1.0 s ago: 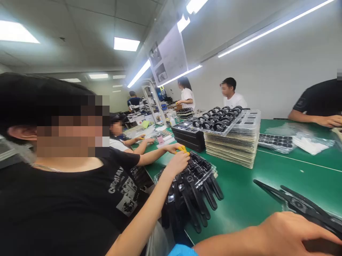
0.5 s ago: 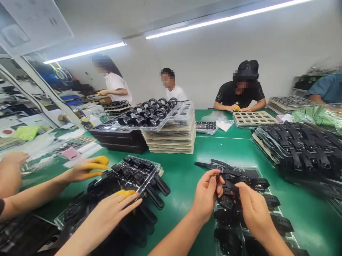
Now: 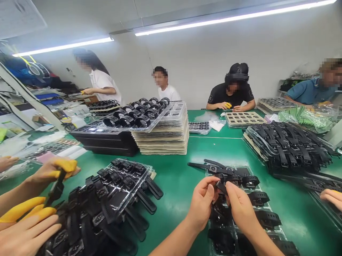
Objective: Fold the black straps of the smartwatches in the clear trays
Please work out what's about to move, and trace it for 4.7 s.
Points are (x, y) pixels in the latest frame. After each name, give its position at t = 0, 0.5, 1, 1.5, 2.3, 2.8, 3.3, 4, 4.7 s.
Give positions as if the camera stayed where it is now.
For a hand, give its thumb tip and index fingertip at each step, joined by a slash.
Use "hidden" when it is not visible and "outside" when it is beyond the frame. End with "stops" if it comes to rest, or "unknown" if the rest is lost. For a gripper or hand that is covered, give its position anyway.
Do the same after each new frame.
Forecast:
black smartwatch: (222, 192) (217, 192) (223, 205) (232, 210) (235, 210) (235, 207) (232, 208) (226, 188) (221, 185)
left hand: (215, 184)/(219, 182) (223, 193)/(220, 184) (224, 196)/(228, 202) (233, 202)/(236, 216) (235, 209)/(240, 219) (236, 207)/(240, 217) (232, 202)/(237, 216) (222, 194)/(227, 185) (221, 194)/(226, 192)
right hand: (226, 183)/(226, 201) (220, 185)/(220, 201) (222, 190)/(220, 199) (236, 176)/(235, 183) (235, 174)/(235, 182) (236, 174)/(235, 181) (236, 171)/(236, 181) (222, 188)/(218, 183) (221, 191)/(215, 185)

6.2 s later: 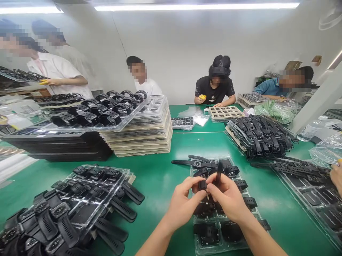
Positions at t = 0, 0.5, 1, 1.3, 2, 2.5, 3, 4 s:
black smartwatch: (210, 186) (208, 189) (208, 188) (206, 188) (206, 185) (202, 187) (210, 188) (211, 189)
left hand: (204, 192)/(205, 182) (203, 194)/(205, 187) (204, 194)/(205, 188) (206, 197)/(207, 190) (204, 195)/(201, 178) (205, 189)/(203, 181) (199, 192)/(208, 186) (201, 192)/(206, 194)
right hand: (206, 183)/(206, 187) (206, 184)/(206, 188) (210, 184)/(212, 165) (213, 186)/(204, 188) (209, 184)/(202, 177) (204, 185)/(195, 180) (199, 192)/(198, 185) (202, 188)/(204, 184)

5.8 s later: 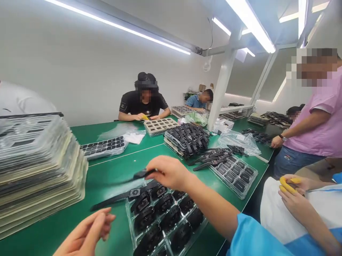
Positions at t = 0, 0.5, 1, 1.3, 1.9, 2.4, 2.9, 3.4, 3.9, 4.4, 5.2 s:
black smartwatch: (142, 174) (120, 214) (124, 228) (139, 213) (147, 219) (134, 236) (139, 228) (144, 242) (153, 238) (155, 235) (149, 211)
right hand: (143, 179)/(143, 176) (142, 214)/(130, 230) (136, 204)/(140, 200) (142, 195)/(140, 201) (138, 208)/(145, 218) (151, 202)/(137, 217) (140, 209)/(136, 225) (133, 220)/(140, 225) (149, 193)/(156, 194) (150, 191)/(156, 193) (135, 214)/(143, 228)

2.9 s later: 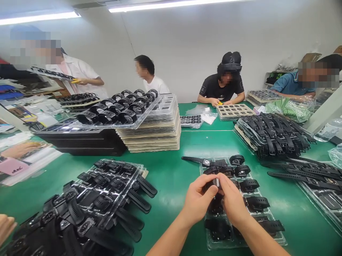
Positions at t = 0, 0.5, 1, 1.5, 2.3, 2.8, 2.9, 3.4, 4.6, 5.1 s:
black smartwatch: (214, 186) (218, 200) (225, 201) (227, 201) (221, 179) (222, 179) (223, 179) (215, 180) (217, 185) (220, 183)
left hand: (218, 186)/(220, 178) (222, 190)/(223, 201) (227, 192)/(233, 206) (228, 194)/(234, 210) (215, 186)/(220, 173) (214, 190)/(220, 187) (214, 190)/(220, 187) (212, 185)/(219, 182) (216, 192)/(218, 180) (216, 188)/(216, 182)
right hand: (221, 175)/(213, 183) (217, 180)/(218, 186) (228, 166)/(230, 170) (230, 165)/(231, 169) (216, 175)/(218, 189) (221, 175)/(216, 177) (221, 175)/(216, 178) (216, 184)/(210, 178) (215, 183)/(214, 188) (223, 180)/(223, 164)

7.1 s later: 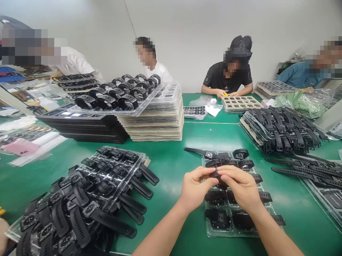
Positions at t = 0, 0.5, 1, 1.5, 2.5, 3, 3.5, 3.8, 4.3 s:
black smartwatch: (217, 176) (221, 178) (228, 175) (241, 150) hidden hidden (227, 154) stops
black smartwatch: (209, 154) (209, 154) (209, 154) (209, 154) (209, 154) (218, 169) (209, 172) (217, 184) (225, 180)
left hand: (217, 181)/(216, 172) (213, 178)/(216, 179) (207, 176)/(216, 178) (208, 172)/(213, 171) (199, 165)/(203, 166) (191, 157)/(202, 162) (202, 164)/(202, 158) (208, 165)/(210, 169) (222, 186)/(223, 174)
right hand: (221, 175)/(217, 175) (221, 170)/(214, 171) (215, 173)/(217, 170) (229, 149)/(230, 148) (210, 149)/(211, 146) (226, 164)/(219, 168) (215, 195)/(207, 190) (225, 169)/(220, 165) (221, 174)/(220, 176)

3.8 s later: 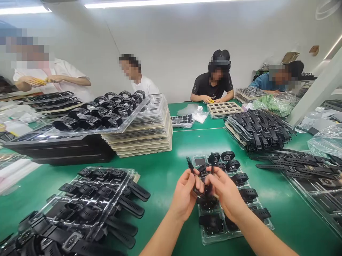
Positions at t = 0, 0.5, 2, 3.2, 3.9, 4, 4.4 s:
black smartwatch: (202, 188) (211, 184) (210, 187) (215, 196) (212, 184) (211, 180) (215, 178)
left hand: (194, 172)/(198, 175) (211, 190)/(211, 178) (212, 185)/(217, 178) (215, 193)/(226, 207) (213, 188)/(216, 193) (208, 185)/(212, 182) (206, 188)/(212, 182)
right hand: (210, 173)/(207, 170) (208, 178)/(208, 181) (212, 180)/(207, 171) (214, 155)/(215, 160) (215, 161)/(214, 160) (209, 176)/(208, 170) (213, 172)/(209, 175)

